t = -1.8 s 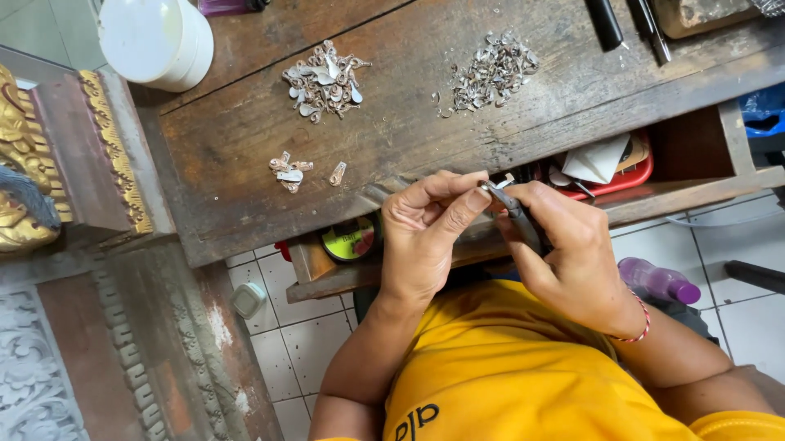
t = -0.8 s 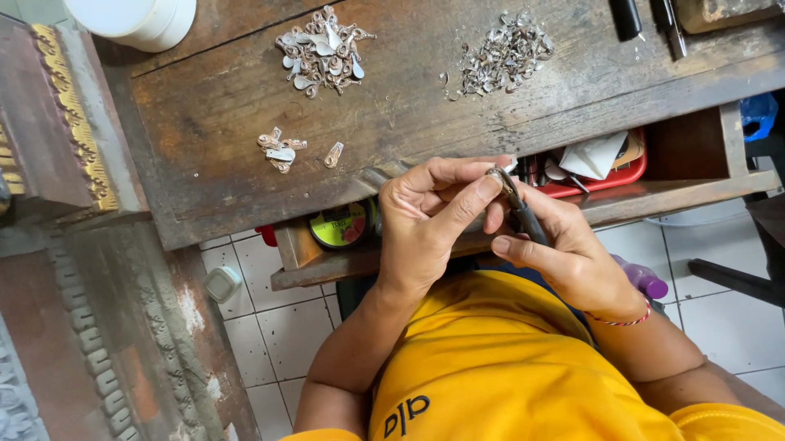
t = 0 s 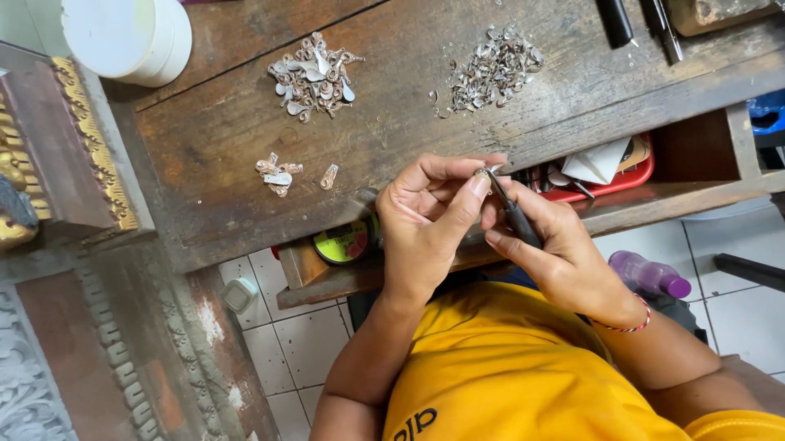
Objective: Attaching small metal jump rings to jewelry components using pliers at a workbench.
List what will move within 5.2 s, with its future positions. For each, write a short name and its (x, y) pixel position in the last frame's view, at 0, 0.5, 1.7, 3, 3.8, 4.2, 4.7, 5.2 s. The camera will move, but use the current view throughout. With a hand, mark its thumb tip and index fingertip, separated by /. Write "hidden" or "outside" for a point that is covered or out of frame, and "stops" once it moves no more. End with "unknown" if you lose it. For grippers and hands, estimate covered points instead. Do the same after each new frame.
black-handled pliers: (514, 213) (530, 210) (528, 219) (525, 223) (528, 221) (534, 216) (535, 228) (535, 230)
small silver jewelry piece: (482, 174) (500, 175) (499, 188) (495, 195) (493, 188) (502, 180) (505, 196) (502, 196)
left hand: (481, 182)/(476, 180) (499, 188)/(494, 170) (494, 201)/(492, 177) (479, 212)/(483, 202) (473, 198)/(480, 191) (481, 193)/(484, 180) (484, 202)/(475, 215) (481, 194)/(474, 202)
right hand: (490, 234)/(478, 213) (503, 236)/(500, 227) (500, 244)/(499, 236) (501, 252)/(495, 244) (502, 249)/(503, 247) (503, 242)/(507, 239) (506, 254)/(495, 238) (509, 259)/(504, 252)

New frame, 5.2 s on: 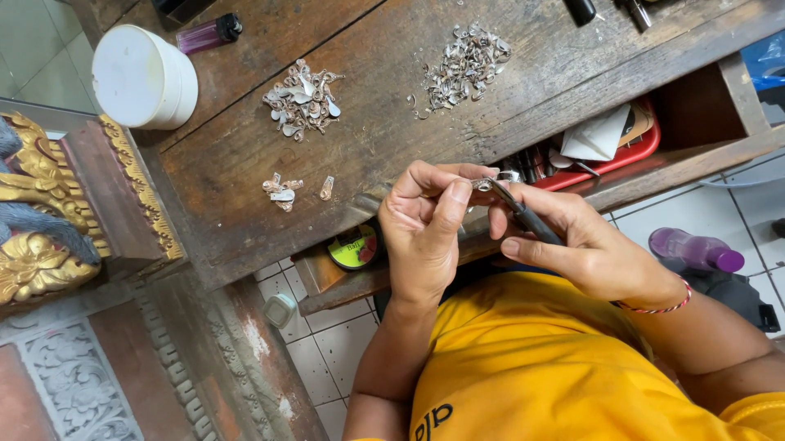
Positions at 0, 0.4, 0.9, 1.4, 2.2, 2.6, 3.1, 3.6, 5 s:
black-handled pliers: (524, 214) (524, 213) (519, 214) (509, 216) (517, 201) (516, 202) (518, 207) (514, 211) (505, 216)
left hand: (461, 186)/(458, 194) (459, 179)/(460, 184) (459, 181)/(453, 193) (450, 177)/(450, 185) (480, 182)/(459, 160) (476, 181)/(466, 160) (476, 189)/(468, 167) (475, 192)/(465, 175) (477, 205)/(456, 186)
right hand: (501, 246)/(497, 239) (499, 241)/(501, 241) (493, 244)/(487, 234) (489, 248)/(480, 239) (494, 235)/(485, 225) (498, 238)/(497, 239) (496, 241)/(496, 240) (493, 243)/(490, 241) (483, 245)/(486, 250)

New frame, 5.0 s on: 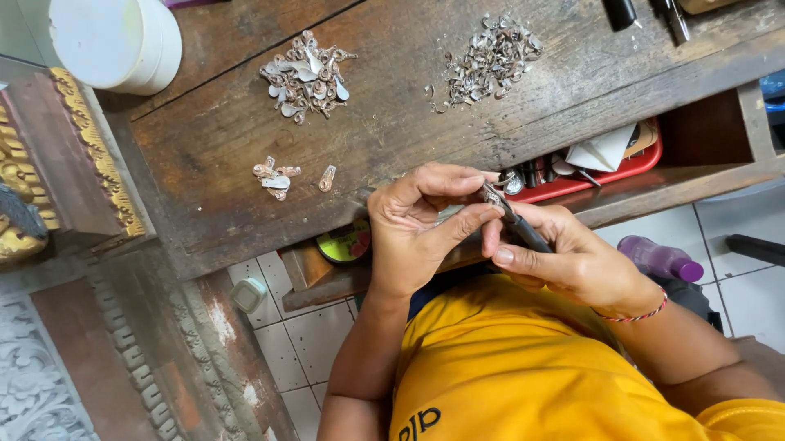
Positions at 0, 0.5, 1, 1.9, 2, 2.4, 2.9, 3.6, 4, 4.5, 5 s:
black-handled pliers: (519, 224) (518, 221) (513, 219) (512, 206) (513, 209) (530, 217) (529, 219) (526, 215) (528, 197) (530, 164) (714, 128)
small silver jewelry piece: (492, 196) (494, 194) (490, 191) (499, 172) (500, 173) (510, 188) (508, 196) (507, 191) (503, 174) (502, 138) (430, 116)
left hand: (493, 211)/(475, 189) (498, 207)/(466, 162) (497, 206)/(474, 177) (505, 187)/(476, 170) (506, 190)/(462, 140) (522, 207)/(473, 133) (516, 214)/(480, 149) (508, 207)/(471, 149) (507, 191)/(469, 146) (507, 156)/(493, 125) (426, 125)/(430, 103)
right hand: (495, 253)/(495, 258) (496, 248)/(486, 246) (491, 249)/(487, 248) (492, 236)/(476, 236) (493, 237)/(485, 239) (502, 248)/(482, 237) (503, 243)/(480, 231) (502, 252)/(497, 238) (506, 237)/(508, 225) (507, 206)/(520, 198) (659, 168)/(641, 141)

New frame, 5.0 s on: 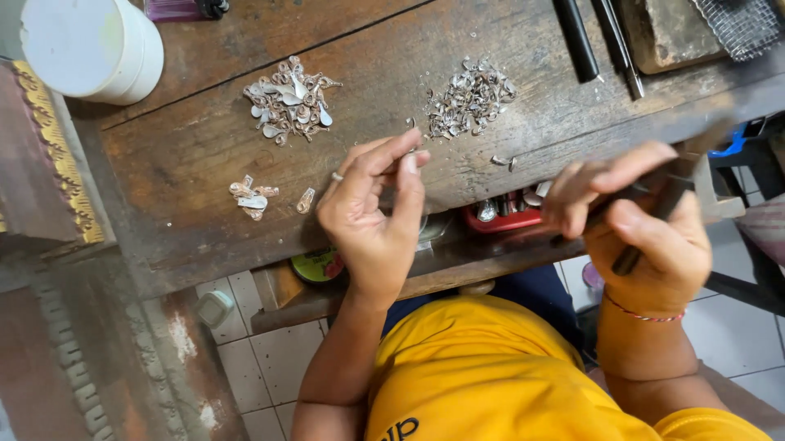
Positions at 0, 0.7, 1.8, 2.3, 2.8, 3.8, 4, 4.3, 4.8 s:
black-handled pliers: (667, 184) (734, 131) (774, 191) (654, 177) (633, 188) (627, 143) (642, 155) (549, 230) (475, 238)
small silver jewelry piece: (413, 151) (384, 165) (438, 188) (439, 188) (412, 188) (427, 162) (429, 176) (418, 191) (419, 194)
left hand: (409, 158)/(413, 139) (383, 174)/(381, 154) (445, 198)/(426, 171) (440, 198)/(435, 185) (407, 195)/(409, 169) (425, 172)/(416, 156) (428, 187)/(422, 167) (417, 200)/(414, 180) (415, 205)/(412, 185)
right hand: (620, 216)/(605, 190) (672, 124)/(665, 110) outside (615, 233)/(600, 212) (594, 202)/(576, 189) (614, 151)/(584, 114) (614, 144)/(589, 142) (514, 246)/(511, 240) (452, 263)/(448, 252)

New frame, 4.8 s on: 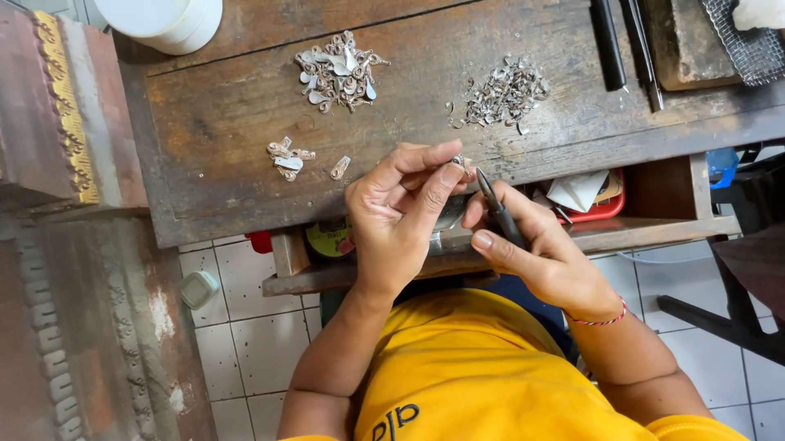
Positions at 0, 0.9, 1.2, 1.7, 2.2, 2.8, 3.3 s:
small silver jewelry piece: (459, 162) (471, 166) (474, 171) (471, 172) (469, 176) (472, 177) (476, 182)
left hand: (455, 171)/(454, 153) (463, 177)/(466, 156) (467, 180)/(469, 162) (463, 181)/(465, 162) (462, 185)/(464, 166) (466, 188)/(467, 170) (471, 193)/(472, 178)
right hand: (476, 235)/(471, 227) (478, 238)/(470, 233) (479, 240)/(476, 243) (477, 243)/(470, 243) stops

